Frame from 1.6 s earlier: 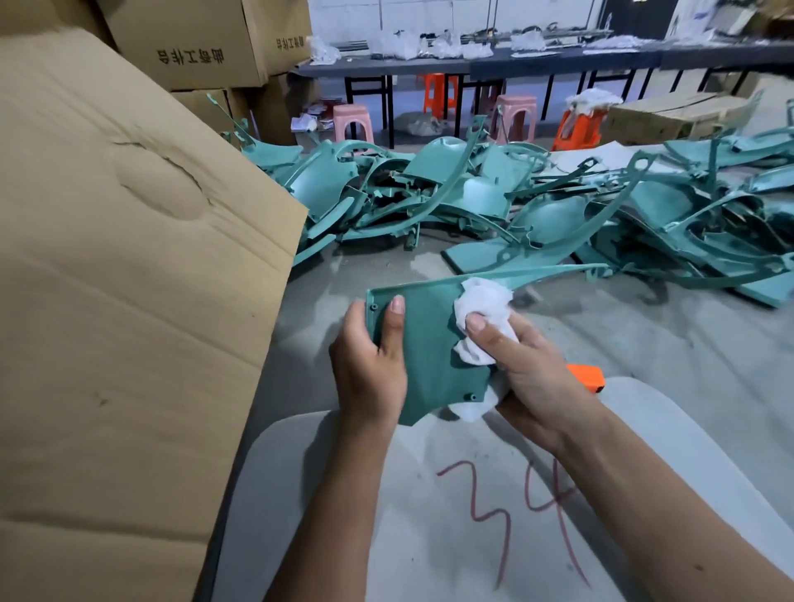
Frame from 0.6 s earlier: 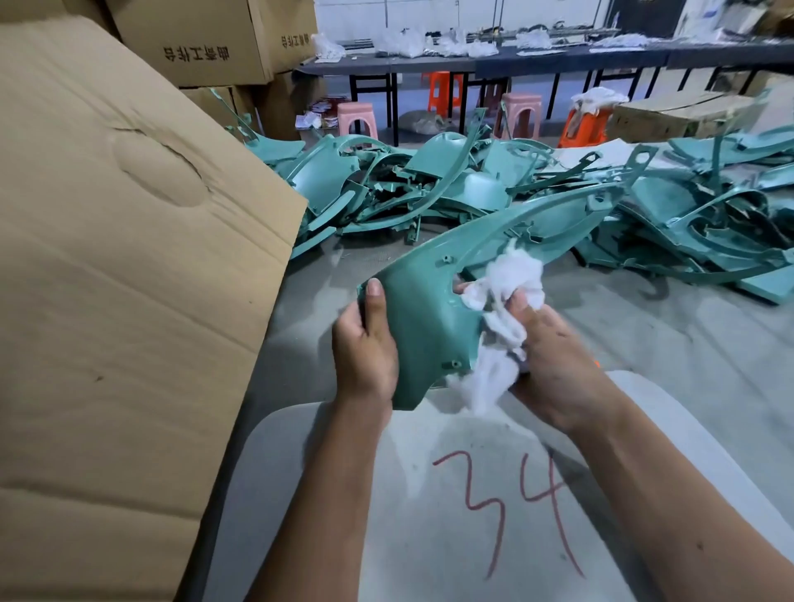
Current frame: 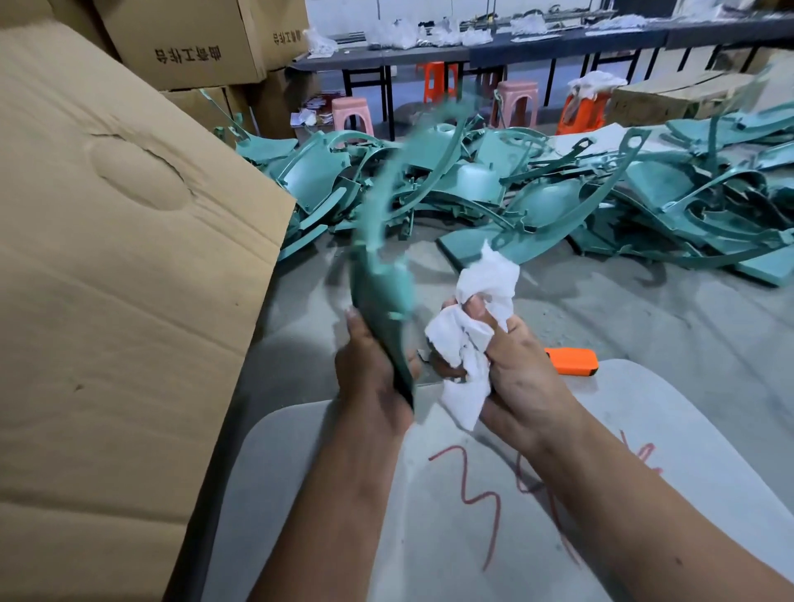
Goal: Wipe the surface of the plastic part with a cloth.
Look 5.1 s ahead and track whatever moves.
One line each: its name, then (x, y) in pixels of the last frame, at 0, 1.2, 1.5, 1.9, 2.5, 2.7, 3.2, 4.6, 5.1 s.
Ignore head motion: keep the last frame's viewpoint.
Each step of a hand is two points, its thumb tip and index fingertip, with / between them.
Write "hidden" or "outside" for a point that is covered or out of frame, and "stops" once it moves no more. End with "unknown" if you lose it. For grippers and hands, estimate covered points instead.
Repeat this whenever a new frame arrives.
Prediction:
teal plastic part with curved arm: (385, 288) (436, 324) (389, 306) (407, 293) (477, 305) (459, 278) (452, 266) (466, 343) (439, 330)
white cloth: (471, 325) (502, 288) (456, 312) (542, 288) (592, 286) (557, 283) (517, 282) (523, 278) (483, 300)
left hand: (352, 304)/(394, 323) (398, 281)/(392, 287) (353, 279)/(344, 291) (353, 282)/(352, 280) (448, 312)/(438, 284) (436, 303)/(423, 279) (443, 299)/(430, 277) (429, 324)/(434, 321) (405, 312)/(405, 304)
right hand: (459, 294)/(450, 325) (489, 279)/(466, 313) (434, 326)/(444, 321) (554, 261)/(540, 264) (591, 285)/(573, 278) (553, 278)/(535, 274) (497, 291)/(478, 281) (518, 288)/(510, 318) (476, 304)/(465, 334)

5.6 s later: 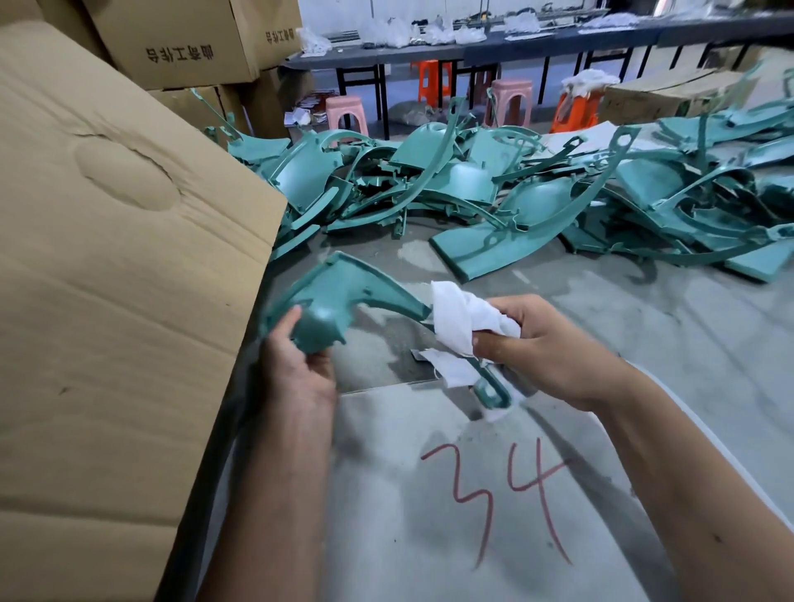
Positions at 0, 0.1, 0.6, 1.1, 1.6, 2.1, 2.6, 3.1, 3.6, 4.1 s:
teal plastic part with curved arm: (333, 295) (330, 290) (365, 267) (360, 278) (398, 278) (386, 289) (363, 289) (360, 295) (450, 286) (462, 301)
white cloth: (462, 325) (469, 322) (525, 281) (602, 246) (455, 314) (455, 326) (487, 324) (616, 251) (522, 271) (527, 256)
left hand: (306, 304)/(300, 300) (291, 303)/(291, 298) (259, 296)/(292, 280) (366, 293)/(330, 274) (411, 308)/(399, 295) (389, 309)/(376, 286) (364, 307)/(351, 300) (371, 310)/(359, 297) (451, 315)/(435, 309) (472, 330)/(453, 321)
right hand: (468, 338)/(478, 353) (471, 339)/(469, 345) (510, 278)/(515, 300) (599, 273)/(599, 274) (462, 317)/(485, 334) (473, 347)/(496, 343) (502, 332)/(507, 329) (609, 272)/(636, 230) (530, 284)/(516, 294) (541, 284)/(516, 280)

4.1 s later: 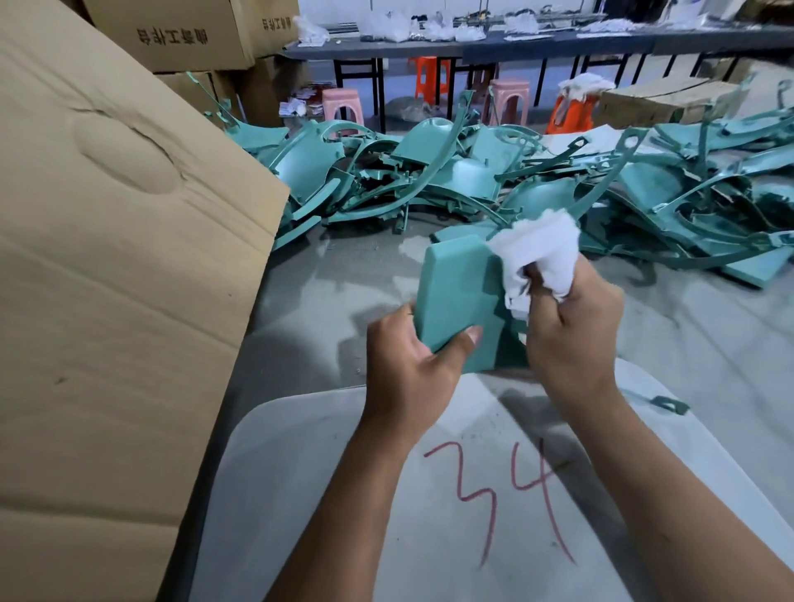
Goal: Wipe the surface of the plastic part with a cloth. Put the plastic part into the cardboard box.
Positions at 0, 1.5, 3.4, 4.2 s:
teal plastic part with curved arm: (469, 298) (433, 296) outside hidden
white cloth: (536, 254) (628, 289) stops
teal plastic part with curved arm: (577, 209) (577, 209) hidden (508, 232)
left hand: (479, 328)/(458, 318) (377, 309)/(390, 320) unknown
right hand: (548, 283)/(523, 278) (501, 262)/(441, 295) outside (456, 289)/(450, 241)

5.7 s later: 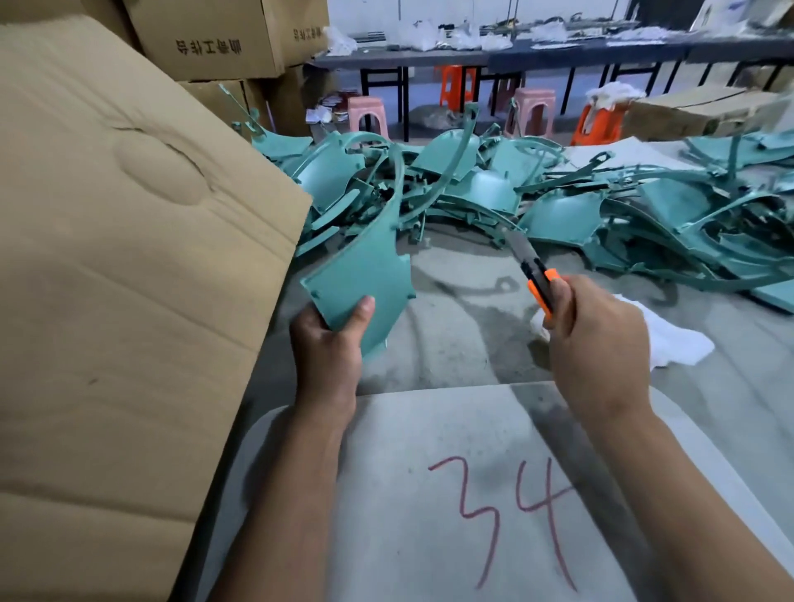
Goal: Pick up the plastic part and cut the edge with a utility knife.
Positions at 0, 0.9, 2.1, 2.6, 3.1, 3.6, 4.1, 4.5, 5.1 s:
teal plastic part with curved arm: (366, 276) (444, 300) (447, 301) (434, 307) (424, 332) (409, 316) (394, 321) (386, 329) (381, 323)
orange utility knife: (541, 283) (505, 291) (520, 286) (545, 282) (573, 285) (451, 316) (515, 299) (542, 290) (456, 319)
left hand: (368, 298)/(362, 276) (437, 318)/(441, 315) (433, 325)/(435, 315) (418, 325)/(421, 316) (406, 351)/(414, 330) (415, 313)/(401, 311) (378, 297)/(373, 299) (359, 298)/(356, 292) (370, 300)/(357, 313)
right hand: (560, 278)/(554, 308) (502, 299)/(499, 293) (525, 296)/(515, 299) (550, 290)/(542, 296) (580, 294)/(577, 297) (456, 323)/(449, 295) (520, 302)/(512, 276) (553, 298)/(542, 276) (472, 325)/(459, 290)

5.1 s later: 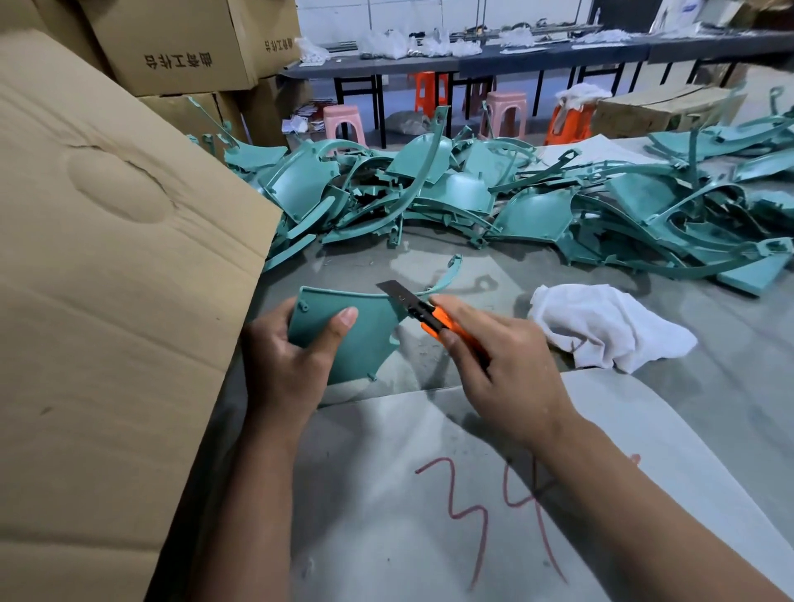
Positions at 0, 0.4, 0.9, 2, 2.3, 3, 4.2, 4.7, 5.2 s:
teal plastic part with curved arm: (360, 329) (361, 333) (365, 337) (396, 294) (395, 297) (403, 310) (412, 336) (399, 332) (381, 326)
orange utility knife: (437, 320) (526, 301) (529, 286) (432, 313) (442, 313) (498, 289) (482, 289) (467, 306) (456, 318)
left hand: (346, 306)/(335, 320) (337, 305)/(336, 298) (338, 308)/(337, 305) (388, 307)/(382, 322) (391, 302)/(381, 320) (368, 305)/(371, 301) (438, 343)/(457, 330) unknown
right hand: (450, 326)/(435, 291) (530, 306)/(522, 298) (536, 296)/(528, 267) (449, 325)/(438, 282) (456, 321)/(445, 279) (502, 294)/(502, 304) (489, 295)/(486, 293) (468, 308)/(466, 310) (455, 320)/(456, 337)

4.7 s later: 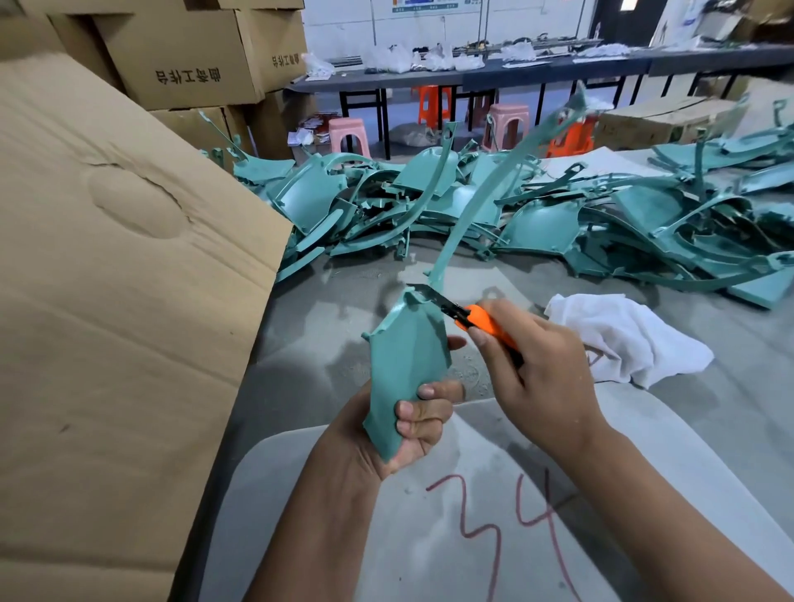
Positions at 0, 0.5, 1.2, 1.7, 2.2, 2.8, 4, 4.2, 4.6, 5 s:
teal plastic part with curved arm: (410, 346) (393, 341) (401, 307) (402, 313) (414, 322) (405, 341) (461, 367) (474, 359) (375, 293) (380, 322)
orange utility knife: (478, 320) (467, 332) (463, 334) (451, 345) (471, 329) (522, 298) (527, 330) (542, 324) (521, 311) (461, 344)
right hand: (479, 323)/(477, 324) (467, 334)/(467, 351) (464, 333)/(457, 357) (458, 342)/(453, 372) (478, 326)/(483, 357) (525, 296)/(525, 289) (514, 302)/(498, 308) (508, 316)/(510, 314) (514, 307)/(508, 316) (459, 363)/(445, 318)

